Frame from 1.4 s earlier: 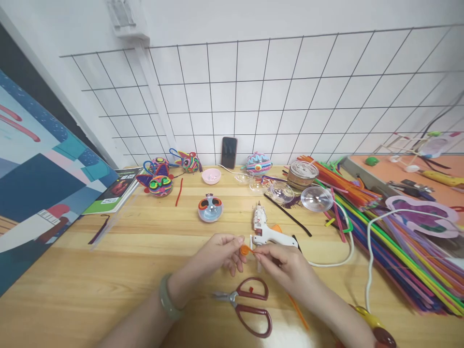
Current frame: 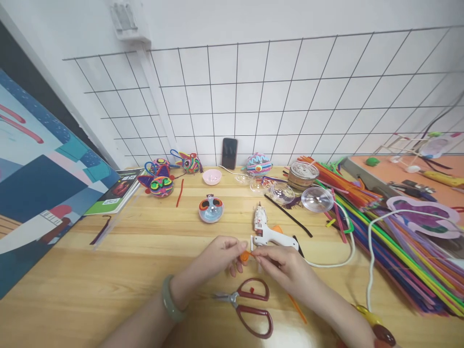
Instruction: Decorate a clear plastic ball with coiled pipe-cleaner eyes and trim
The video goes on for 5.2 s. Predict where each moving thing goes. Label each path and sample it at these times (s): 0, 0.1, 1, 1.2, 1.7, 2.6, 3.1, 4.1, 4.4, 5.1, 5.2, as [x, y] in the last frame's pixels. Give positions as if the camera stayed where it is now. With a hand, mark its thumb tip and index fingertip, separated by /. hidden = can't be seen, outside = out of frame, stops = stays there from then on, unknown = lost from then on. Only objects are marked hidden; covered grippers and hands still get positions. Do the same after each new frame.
orange coiled pipe cleaner: [245, 256] [247, 259] [250, 247] [251, 249] [252, 248] [248, 247] [249, 247] [252, 256] [253, 259] [251, 250] [250, 250]
left hand: [249, 241]/[246, 261] [253, 251]/[245, 266] [252, 239]/[248, 254] [253, 240]/[251, 256] [248, 234]/[253, 253] [250, 241]/[247, 251] [250, 240]/[246, 251] [255, 246]/[252, 262] [259, 256]/[252, 263] [253, 243]/[248, 253] [255, 243]/[249, 253]
right hand: [259, 257]/[249, 260] [258, 259]/[248, 262] [251, 253]/[246, 258] [249, 254]/[243, 261] [254, 250]/[252, 261] [256, 255]/[244, 249] [253, 254]/[243, 252] [251, 261]/[256, 273] [249, 261]/[253, 272] [253, 252]/[249, 259] [252, 252]/[247, 261]

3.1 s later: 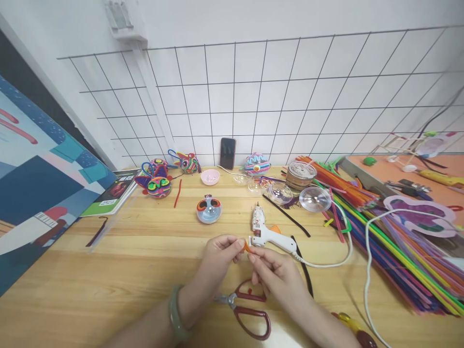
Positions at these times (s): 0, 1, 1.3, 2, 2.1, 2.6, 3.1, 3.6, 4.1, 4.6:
orange coiled pipe cleaner: [246, 247] [249, 257] [250, 260] [249, 251] [248, 251] [249, 253] [248, 264] [248, 256] [248, 254] [249, 251]
left hand: [248, 241]/[244, 252] [252, 247]/[249, 263] [256, 257]/[250, 264] [251, 244]/[246, 254] [252, 244]/[247, 254] [245, 235]/[250, 255] [254, 261]/[249, 268] [255, 248]/[247, 258] [249, 249]/[246, 257] [251, 241]/[249, 257]
right hand: [250, 255]/[240, 253] [249, 262]/[253, 274] [246, 262]/[251, 273] [251, 253]/[247, 259] [249, 253]/[245, 261] [251, 256]/[255, 268] [247, 263]/[253, 278] [247, 256]/[246, 268] [249, 255]/[248, 267] [250, 253]/[252, 261]

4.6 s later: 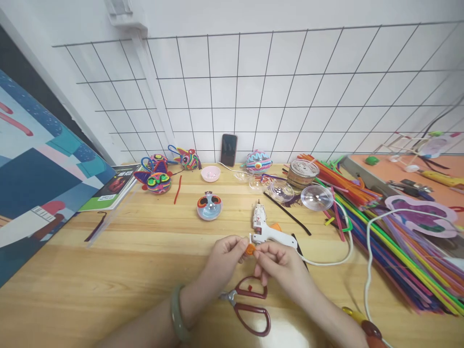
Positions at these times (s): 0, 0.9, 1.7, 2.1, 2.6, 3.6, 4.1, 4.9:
left hand: [253, 239]/[250, 255] [257, 253]/[248, 257] [250, 237]/[248, 258] [257, 251]/[250, 264] [258, 254]/[251, 261] [252, 242]/[247, 252] stops

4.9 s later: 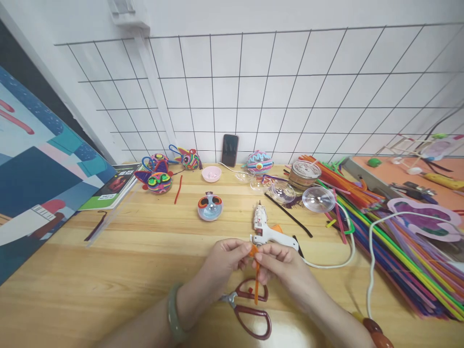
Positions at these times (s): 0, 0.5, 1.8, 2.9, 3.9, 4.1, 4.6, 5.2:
orange coiled pipe cleaner: [254, 251] [255, 256] [256, 256] [223, 218] [225, 225] [236, 235] [242, 241] [241, 242]
red-handled scissors: [244, 305] [244, 305] [244, 305] [243, 305] [255, 262] [256, 260] stops
left hand: [254, 245]/[255, 257] [259, 252]/[253, 263] [259, 258]/[256, 260] [224, 218]/[222, 220] [224, 221]/[223, 225] [236, 231]/[237, 235] [244, 240]/[243, 243] [244, 238]/[243, 243]
right hand: [253, 254]/[254, 262] [254, 258]/[256, 266] [251, 259]/[254, 267] [249, 292]/[246, 293] [253, 266]/[250, 245] [254, 264]/[250, 242] [257, 259]/[251, 245] [261, 259]/[253, 245]

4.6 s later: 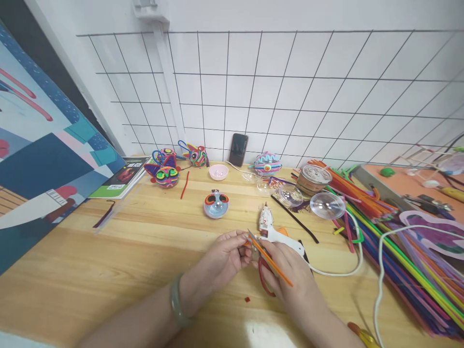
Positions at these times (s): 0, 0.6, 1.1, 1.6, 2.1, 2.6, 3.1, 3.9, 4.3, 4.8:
orange coiled pipe cleaner: [249, 240] [249, 241] [234, 220] [254, 244] [263, 247] [259, 253] [260, 252] [256, 251] [239, 227] [236, 224]
red-handled scissors: [262, 259] [265, 258] [246, 283] stops
white hot glue gun: [273, 234] [273, 234] [273, 234] [273, 234] [273, 234] [273, 234] [273, 234] [273, 234] [269, 231] [282, 222]
left hand: [251, 240]/[250, 242] [251, 237]/[250, 242] [237, 217]/[232, 220] [257, 241]/[252, 244] [265, 248]/[265, 253] [265, 252]/[259, 260] [263, 254]/[262, 259] [260, 249]/[254, 253] [241, 224]/[237, 229] [237, 221]/[234, 226]
right hand: [263, 260]/[257, 245] [267, 260]/[259, 245] [253, 287]/[248, 286] [270, 256]/[261, 247] [269, 254]/[262, 242] [265, 258]/[256, 245] [265, 256]/[258, 243] [270, 249]/[262, 236] [285, 246]/[277, 226] [298, 238]/[288, 221]

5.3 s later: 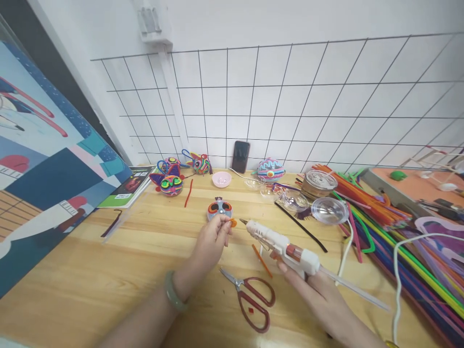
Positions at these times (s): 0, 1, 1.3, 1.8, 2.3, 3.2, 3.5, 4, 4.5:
right hand: [280, 264]/[271, 252] [278, 264]/[267, 250] [278, 264]/[267, 251] [278, 266]/[266, 252] [278, 264]/[267, 257] [278, 264]/[269, 264] [277, 266]/[267, 258] [277, 265]/[266, 255] [280, 263]/[270, 253]

